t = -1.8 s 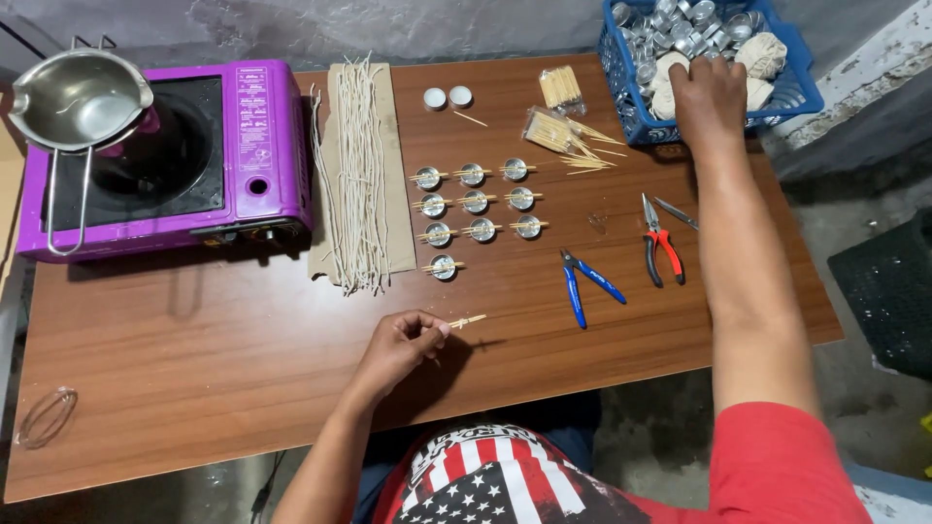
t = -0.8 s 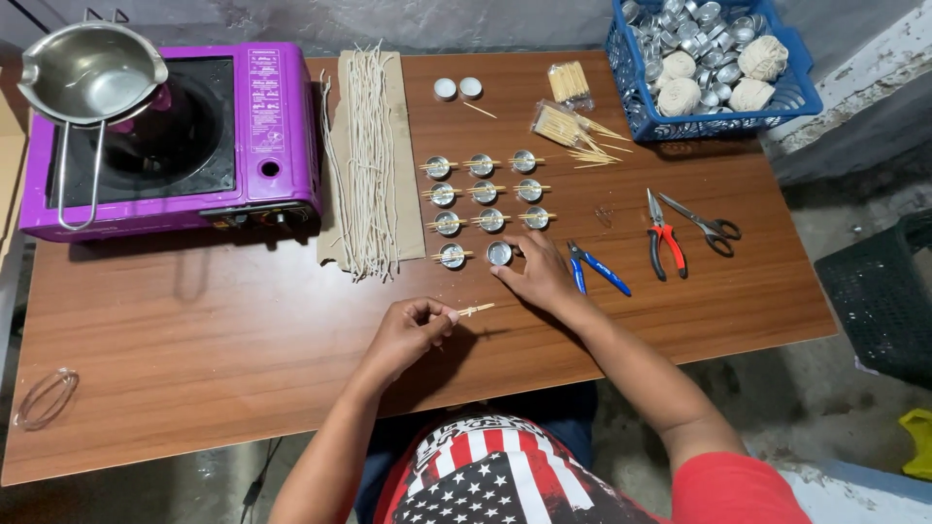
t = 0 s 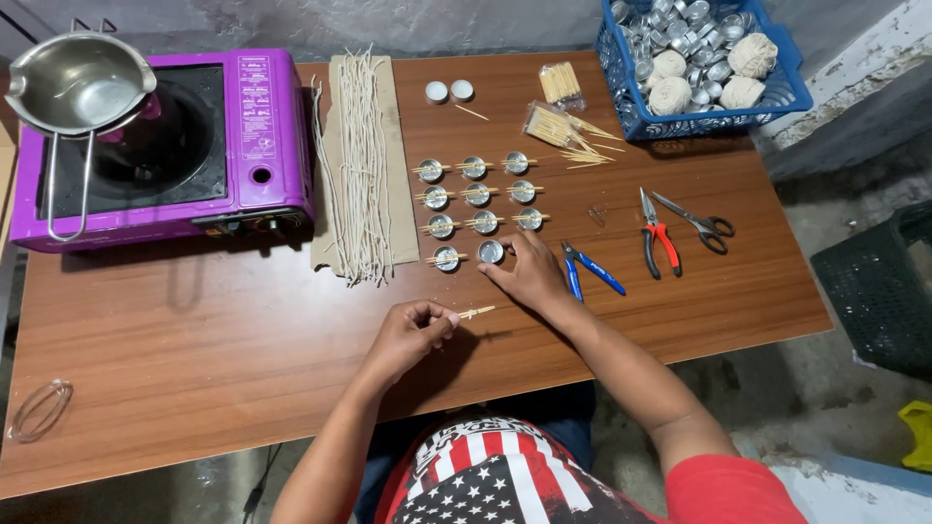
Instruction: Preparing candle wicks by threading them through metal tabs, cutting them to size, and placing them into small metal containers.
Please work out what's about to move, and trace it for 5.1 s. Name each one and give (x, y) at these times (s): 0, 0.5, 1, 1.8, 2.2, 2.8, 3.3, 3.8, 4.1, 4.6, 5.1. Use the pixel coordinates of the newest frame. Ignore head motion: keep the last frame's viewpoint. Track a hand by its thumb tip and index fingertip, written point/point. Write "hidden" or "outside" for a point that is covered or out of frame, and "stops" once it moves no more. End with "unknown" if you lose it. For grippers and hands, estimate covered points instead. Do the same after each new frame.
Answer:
toothpick wick holder with wick: (473, 313) (473, 313) (472, 302) (495, 263) (495, 251) stops
short white wick string: hidden hidden hidden hidden (399, 313) (402, 313) (403, 313) (406, 313) (410, 311) (427, 314) (425, 309)
left hand: (456, 322)/(457, 319) (456, 321)/(458, 321) (455, 309)/(458, 311) (450, 322)/(454, 324) (449, 328)/(450, 334) (454, 329)/(452, 335) (453, 330)/(451, 336) (381, 307)/(387, 299) (399, 315)/(397, 305) (422, 317)/(420, 315) (420, 312)/(416, 308)
right hand: (484, 274)/(501, 245) (482, 270)/(504, 248) (503, 275)/(501, 268) (513, 267)/(509, 262) (513, 254)/(509, 246) (508, 254)/(506, 246) (510, 254)/(507, 240) (546, 267)/(542, 257) (571, 280)/(572, 265) (637, 261)/(637, 250) (720, 237)/(713, 209)

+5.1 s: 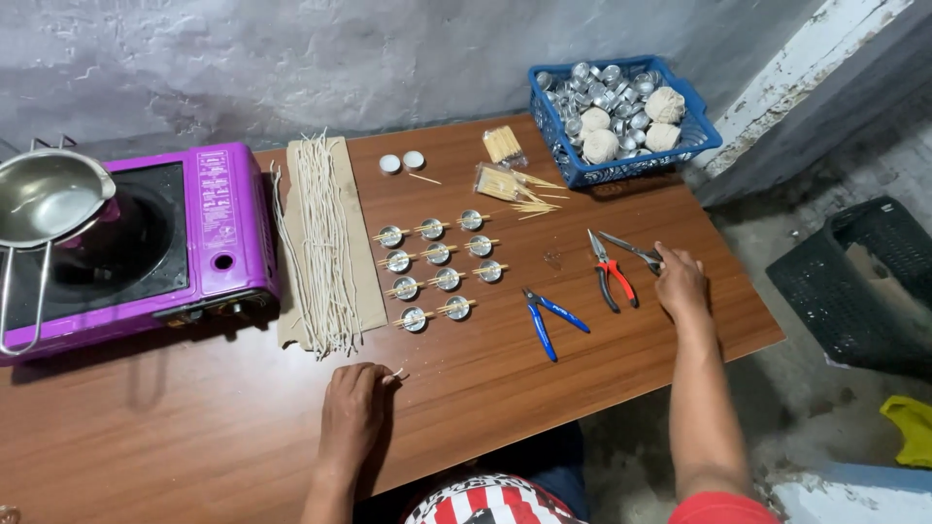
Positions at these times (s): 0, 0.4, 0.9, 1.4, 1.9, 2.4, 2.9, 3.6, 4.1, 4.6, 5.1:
black-handled scissors: (647, 256) (648, 258) (644, 271) (457, 427) (444, 429) (428, 414) (422, 415) (412, 417) (417, 411) (426, 414) (571, 286)
short white wick string: (395, 376) (391, 370) (391, 371) (393, 366) (401, 371) (403, 376) (404, 380) (399, 383) (398, 381) (396, 388) (405, 340)
left hand: (390, 379)/(386, 376) (395, 381)/(387, 374) (394, 380)/(384, 366) (387, 379)/(383, 368) (398, 382)/(387, 372) (400, 383)/(391, 377) (399, 387)/(393, 383) (394, 397)/(385, 407) (394, 390)/(385, 400) (399, 386)/(392, 390) (391, 366)/(388, 360)
right hand: (668, 268)/(657, 243) (659, 273)/(660, 249) (624, 294)/(638, 272) (455, 456)/(450, 426) (446, 454)/(438, 437) (430, 438)/(422, 415) (427, 439)/(420, 417) (423, 442)/(420, 424) (424, 439)/(420, 419) (431, 451)/(432, 428) (588, 313)/(587, 280)

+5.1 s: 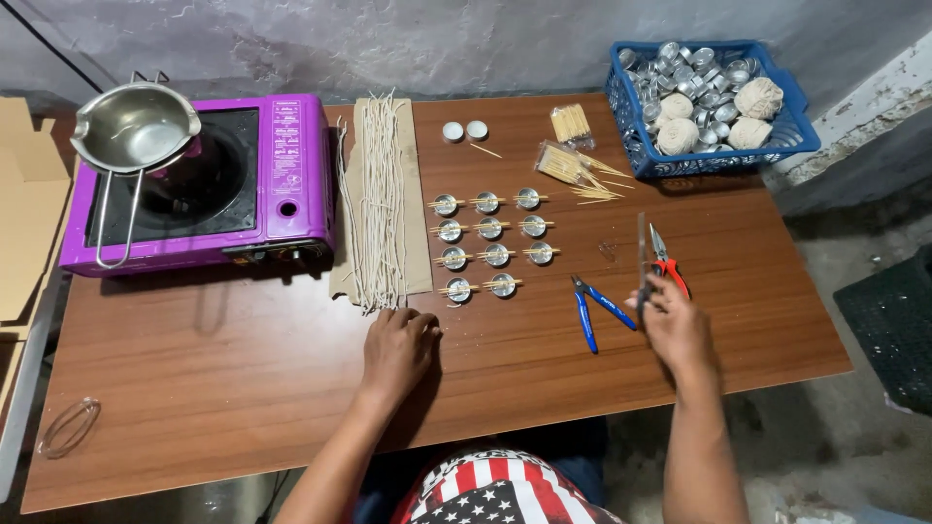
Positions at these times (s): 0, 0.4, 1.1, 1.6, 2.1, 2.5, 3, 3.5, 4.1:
black-handled scissors: (642, 277) (732, 263) (722, 260) (711, 254) (713, 243) (706, 241) stops
short white wick string: (450, 307) (454, 297) (458, 312) (458, 317) (453, 333) stops
left hand: (434, 330)/(431, 324) (447, 308)/(446, 302) (430, 316)/(441, 311) (454, 316)/(448, 316) (445, 334)/(441, 331) (446, 337)/(443, 327) (439, 335)/(440, 331) stops
right hand: (642, 308)/(645, 274) (723, 284)/(731, 273) (708, 270)/(709, 269) (703, 266)/(705, 258) (707, 261)/(707, 249) (668, 228)/(672, 220) (591, 173)/(588, 172) (576, 177)/(576, 164) (577, 176)/(575, 177)

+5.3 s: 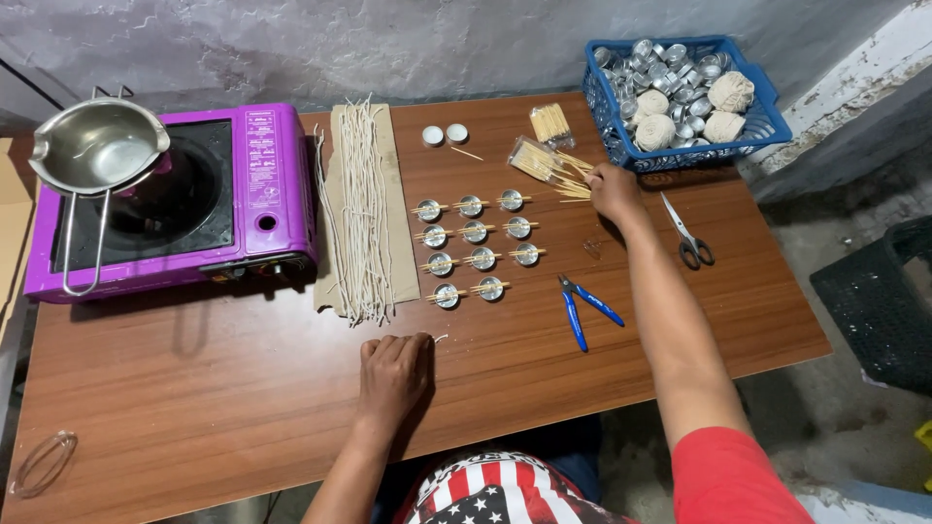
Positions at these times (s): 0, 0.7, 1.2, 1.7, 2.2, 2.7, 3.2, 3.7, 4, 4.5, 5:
short white wick string: (440, 338) (443, 336) (383, 360) stops
pair of wooden toothpicks: (588, 176) (552, 221) (462, 296) (459, 296) (456, 296) (460, 309) (464, 314) (453, 304) (451, 303) (446, 301) (464, 309)
small coil of thin wire: (594, 246) (594, 246) (594, 246) (594, 246) (594, 246) (594, 246) (594, 246) (594, 246) (596, 253) (531, 329) (483, 346)
left hand: (423, 345)/(427, 341) (439, 336)/(441, 328) (465, 299)/(460, 294) (459, 301)/(453, 289) (464, 303)/(452, 285) (460, 310)/(459, 304) (457, 317)/(457, 315) (452, 308)/(451, 305) (448, 305)/(447, 303) (447, 304)/(449, 300) (460, 311)/(466, 303)
right hand: (590, 180)/(585, 178) (558, 231)/(552, 228) (465, 300)/(458, 300) (465, 308)/(454, 304) (463, 308)/(459, 301) (469, 311)/(465, 307) (466, 319)/(464, 311) (600, 268)/(596, 264) (598, 265)/(597, 263) (528, 310)/(519, 298) (474, 322)/(469, 312)

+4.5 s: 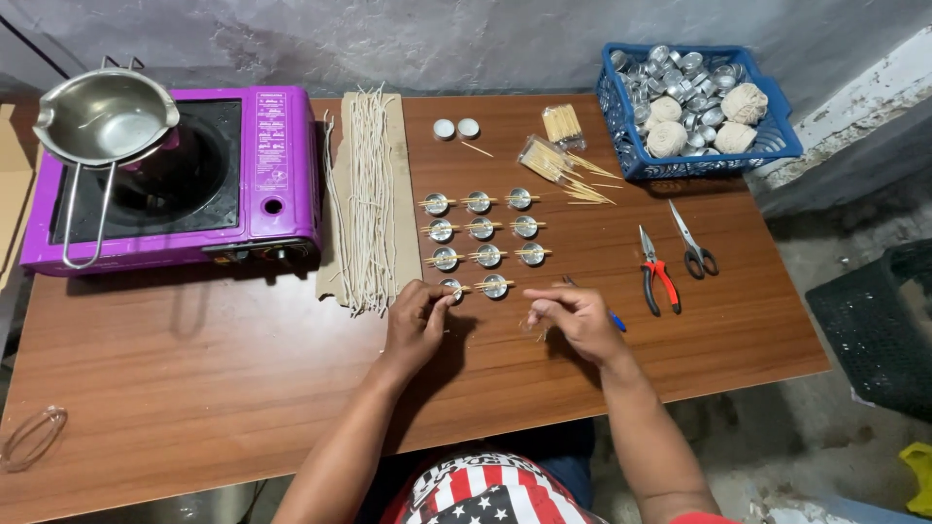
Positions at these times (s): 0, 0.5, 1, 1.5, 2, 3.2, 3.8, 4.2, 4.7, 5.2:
pair of wooden toothpicks: (450, 294) (467, 303) (469, 304) (465, 306) (460, 295) (470, 306) (472, 320) (474, 336) (468, 324) (471, 317)
small coil of thin wire: (534, 326) (483, 342) (478, 336) (477, 344) (478, 337) (474, 347) (483, 354) (487, 358) (483, 356) (476, 360)
left hand: (450, 297)/(453, 293) (464, 305)/(470, 297) (462, 306)/(464, 307) (463, 308)/(459, 306) (458, 301)/(459, 294) (466, 312)/(466, 302) (467, 324)/(466, 320) (465, 337)/(457, 336) (462, 325)/(459, 327) (465, 323)/(466, 321)
right hand: (533, 307)/(524, 295) (476, 317)/(472, 306) (478, 310)/(476, 303) (472, 315)/(469, 307) (478, 309)/(476, 298) (471, 315)/(469, 309) (471, 327)/(469, 318) (477, 332)/(476, 330) (474, 328)/(473, 325) (470, 327)/(467, 323)

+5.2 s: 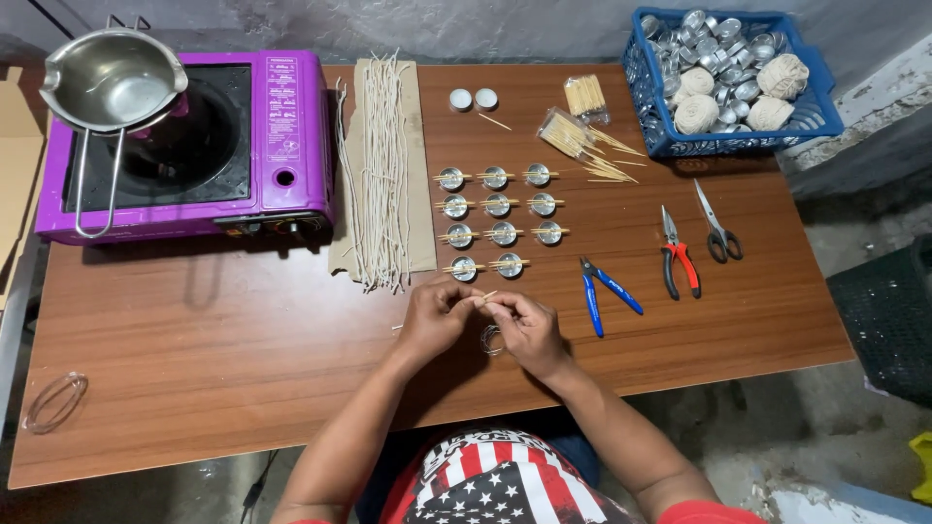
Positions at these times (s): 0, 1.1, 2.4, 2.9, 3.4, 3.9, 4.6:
pair of wooden toothpicks: (486, 295) (490, 323) (487, 297) (493, 320) (482, 314) stops
left hand: (480, 301)/(481, 299) (470, 332)/(471, 329) (481, 304)/(482, 299) (489, 328)/(486, 325) (464, 331)/(469, 330) (480, 308)/(483, 307) (486, 313)/(488, 313)
right hand: (486, 305)/(482, 301) (494, 319)/(500, 320) (491, 312)/(488, 311) (500, 313)/(492, 312) (492, 317)/(493, 315) (495, 315)/(487, 311) (490, 322)/(493, 326)

